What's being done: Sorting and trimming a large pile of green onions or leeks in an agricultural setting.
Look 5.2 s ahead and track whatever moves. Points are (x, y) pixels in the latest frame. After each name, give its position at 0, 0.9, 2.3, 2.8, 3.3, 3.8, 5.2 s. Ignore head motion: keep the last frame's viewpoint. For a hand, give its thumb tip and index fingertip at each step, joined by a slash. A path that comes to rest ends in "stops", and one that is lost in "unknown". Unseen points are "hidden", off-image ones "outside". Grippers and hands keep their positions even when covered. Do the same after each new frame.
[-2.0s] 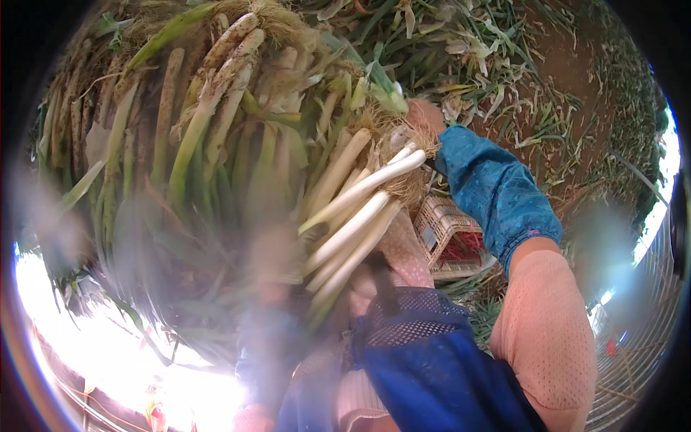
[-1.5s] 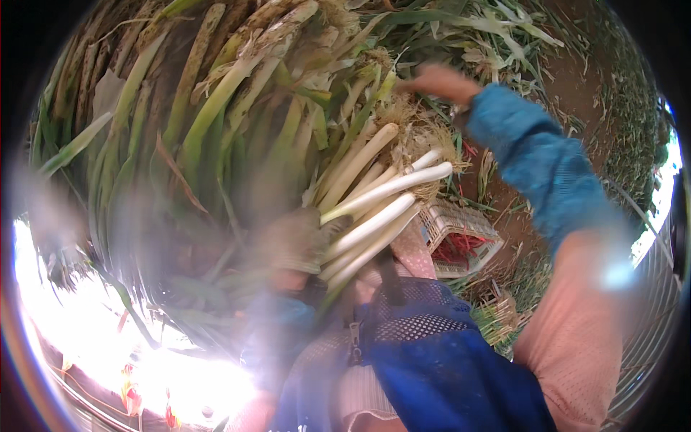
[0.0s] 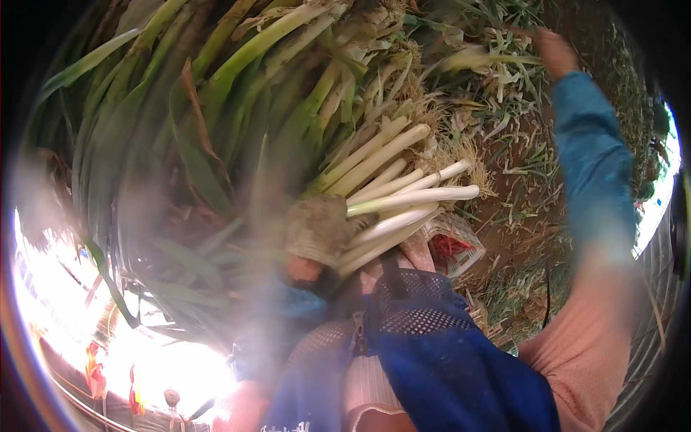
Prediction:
bunch of peeled green onions: (362, 205) (353, 212) (351, 221) hidden hidden hidden hidden
left hand: (385, 216)/(342, 212) (372, 217)/(333, 216) (359, 180)/(336, 180) unknown
right hand: (522, 36)/(512, 26) (332, 170)/(345, 157) (399, 159)/(401, 155) (393, 162)/(396, 159) (506, 78)/(513, 69) (449, 110)/(455, 107) (424, 161)/(437, 152)

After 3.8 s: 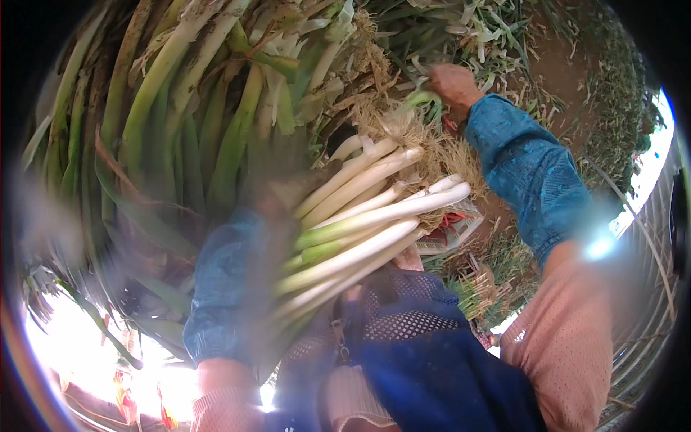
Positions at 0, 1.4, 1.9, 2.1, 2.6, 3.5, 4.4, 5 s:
right hand: (426, 82)/(433, 77) (398, 151)/(414, 137) (498, 98)/(503, 93) (411, 167)/(438, 167) (490, 143)/(494, 130) (427, 169)/(430, 162) (473, 171)/(460, 177) (456, 181)/(451, 168)

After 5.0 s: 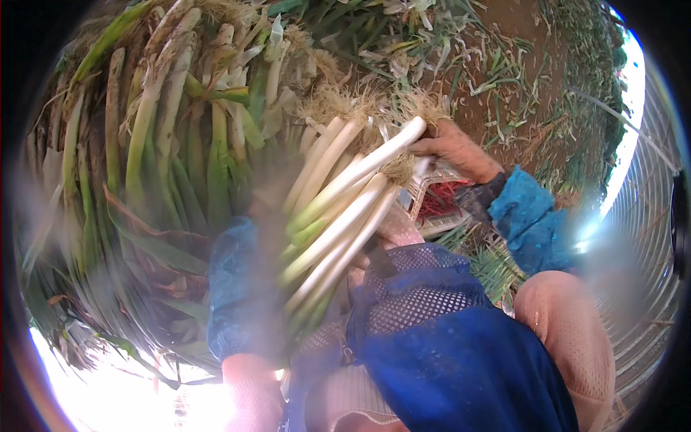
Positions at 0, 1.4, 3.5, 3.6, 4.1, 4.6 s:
bunch of peeled green onions: (321, 216) (309, 281) (343, 264) (349, 280) (405, 288) (465, 285)
right hand: (416, 140)/(410, 132) (303, 247)/(313, 215) (387, 287)/(332, 270) (389, 304)/(334, 290) (433, 354)/(395, 352) (443, 346)/(430, 338)

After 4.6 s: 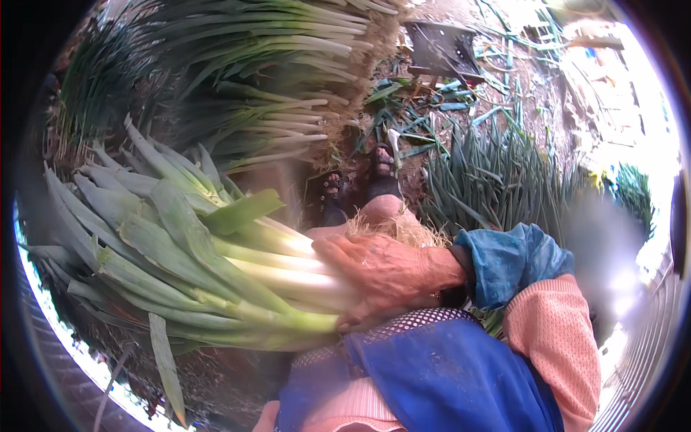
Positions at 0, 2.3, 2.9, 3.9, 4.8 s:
bunch of peeled green onions: (254, 270) (253, 124) stops
air gun with thin metal nozzle: (448, 59) (448, 59) (430, 55) (269, 348) (467, 309)
left hand: (289, 232)/(297, 237) (267, 142)/(263, 141) (316, 295)/(314, 307) (334, 292)/(329, 291) (459, 301)/(458, 294)
right hand: (348, 307)/(329, 239) (413, 163)/(415, 155) (443, 75)/(447, 69) (308, 297)/(306, 290) (469, 264)/(456, 277)

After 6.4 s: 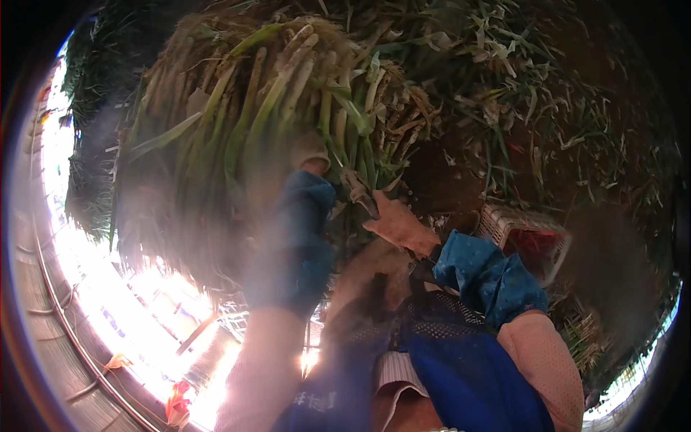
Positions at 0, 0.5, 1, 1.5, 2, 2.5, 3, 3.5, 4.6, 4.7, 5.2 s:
air gun with thin metal nozzle: (358, 191) (356, 184) (364, 182) (347, 217) (342, 239) (340, 205) (345, 199) (384, 157) (367, 174) (363, 173) (345, 193)
thick green onion with white stalk: (326, 119) (302, 75) (324, 116) (319, 174) (319, 195) (315, 196) (317, 165) (351, 146) (340, 148) (339, 164) (327, 196)
thin green onion with ragged skin: hidden hidden hidden (328, 146) (328, 146) (328, 146) hidden hidden (375, 127) (376, 131) (362, 156)
left hand: (321, 133)/(313, 127) (306, 65)/(297, 54) (336, 123)/(321, 111) (330, 192)/(324, 194) (325, 222)/(332, 213) (320, 220)/(327, 210) (325, 184)/(331, 176) (365, 170)/(353, 163) (350, 172)/(333, 163) (348, 180)/(333, 174) (333, 220)/(324, 207)
right hand: (367, 218)/(376, 195) (372, 210)/(379, 186) (375, 219)/(383, 189) (363, 243)/(374, 218) (362, 276)/(358, 245) (354, 230)/(363, 208) (369, 232)/(378, 205) (386, 182)/(396, 154) (379, 204)/(386, 183) (374, 198)/(383, 174) (358, 221)/(369, 197)

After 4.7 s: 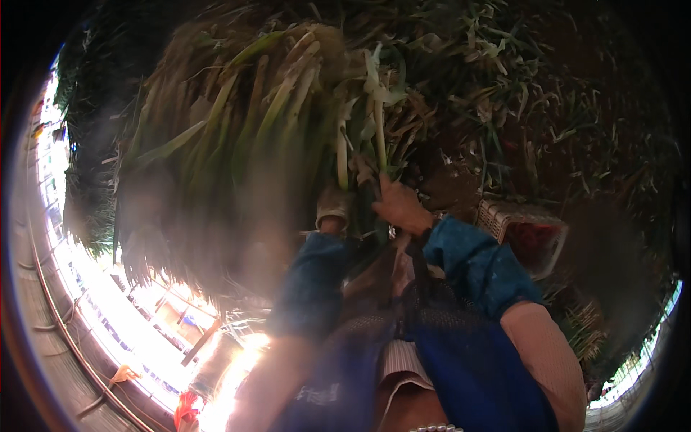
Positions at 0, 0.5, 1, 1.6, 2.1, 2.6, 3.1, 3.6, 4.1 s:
air gun with thin metal nozzle: (367, 175) (351, 195) (360, 184) (346, 196) (344, 184) (354, 205) (354, 225) (338, 226) (339, 195)
thick green onion with white stalk: (342, 167) (332, 199) (337, 201) (340, 194) (371, 167) (370, 179) (375, 188) (368, 186) (368, 174)
thin green onion with ragged skin: (380, 135) (369, 159) (377, 158) (377, 162) (388, 155) (383, 163) (388, 174) (381, 173) (386, 163)
green onion with yellow-green stalk: hidden hidden hidden (276, 109) (286, 108) (294, 72) (324, 159) (312, 154) (315, 167)
left hand: (352, 183)/(336, 178) (339, 222)/(329, 210) (346, 236)/(329, 222) (349, 232)/(335, 220) (281, 126)/(267, 117) (295, 146)/(282, 129) (330, 180)/(313, 169) (311, 177)/(296, 168) (320, 191)/(306, 190)
right hand: (378, 199)/(385, 175) (365, 222)/(374, 198) (363, 212)/(376, 197) (358, 226)/(368, 202) (352, 220)/(362, 192) (370, 243)/(368, 221) (382, 277)/(380, 263) (356, 259)/(362, 235) (351, 220)/(360, 198)

